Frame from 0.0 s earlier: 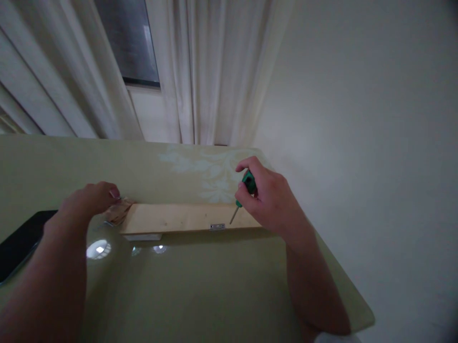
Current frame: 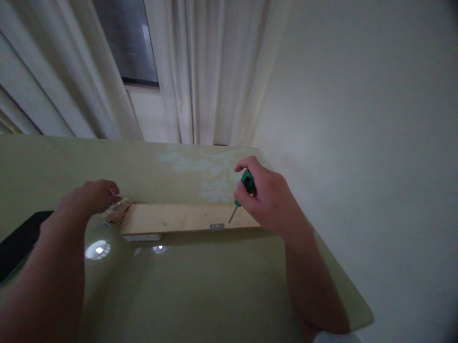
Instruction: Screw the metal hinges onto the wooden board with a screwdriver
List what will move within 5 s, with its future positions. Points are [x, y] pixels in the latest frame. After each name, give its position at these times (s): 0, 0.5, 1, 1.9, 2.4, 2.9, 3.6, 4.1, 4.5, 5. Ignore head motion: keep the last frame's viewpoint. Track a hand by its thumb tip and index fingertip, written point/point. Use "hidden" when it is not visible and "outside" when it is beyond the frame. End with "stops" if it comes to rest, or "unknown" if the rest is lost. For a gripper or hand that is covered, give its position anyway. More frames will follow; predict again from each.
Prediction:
green-handled screwdriver: [242, 193] [232, 195] [229, 197] [234, 200] [233, 202] [233, 207] [227, 201] [230, 198] stops
right hand: [241, 185]/[236, 174] [229, 191]/[224, 184] [226, 194]/[222, 187] [219, 196]/[229, 201] [223, 192]/[228, 189] [221, 210]/[218, 197] [227, 198]/[218, 184] [220, 196]/[221, 180] [220, 194]/[227, 187] [220, 190]/[222, 175]

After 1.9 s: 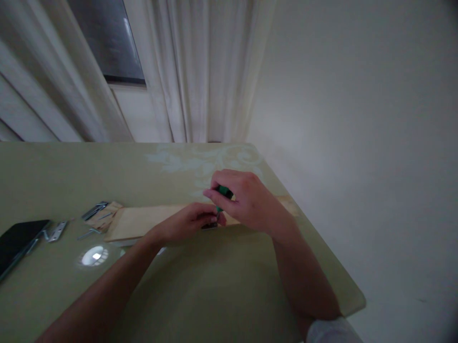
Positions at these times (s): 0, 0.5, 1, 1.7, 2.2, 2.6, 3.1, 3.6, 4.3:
right hand: [205, 195]/[217, 200] [210, 190]/[217, 187] [208, 209]/[204, 196] [214, 197]/[205, 182] [207, 195]/[208, 178] [206, 193]/[214, 185] [206, 189]/[208, 173] [208, 196]/[201, 175] [209, 192]/[209, 184]

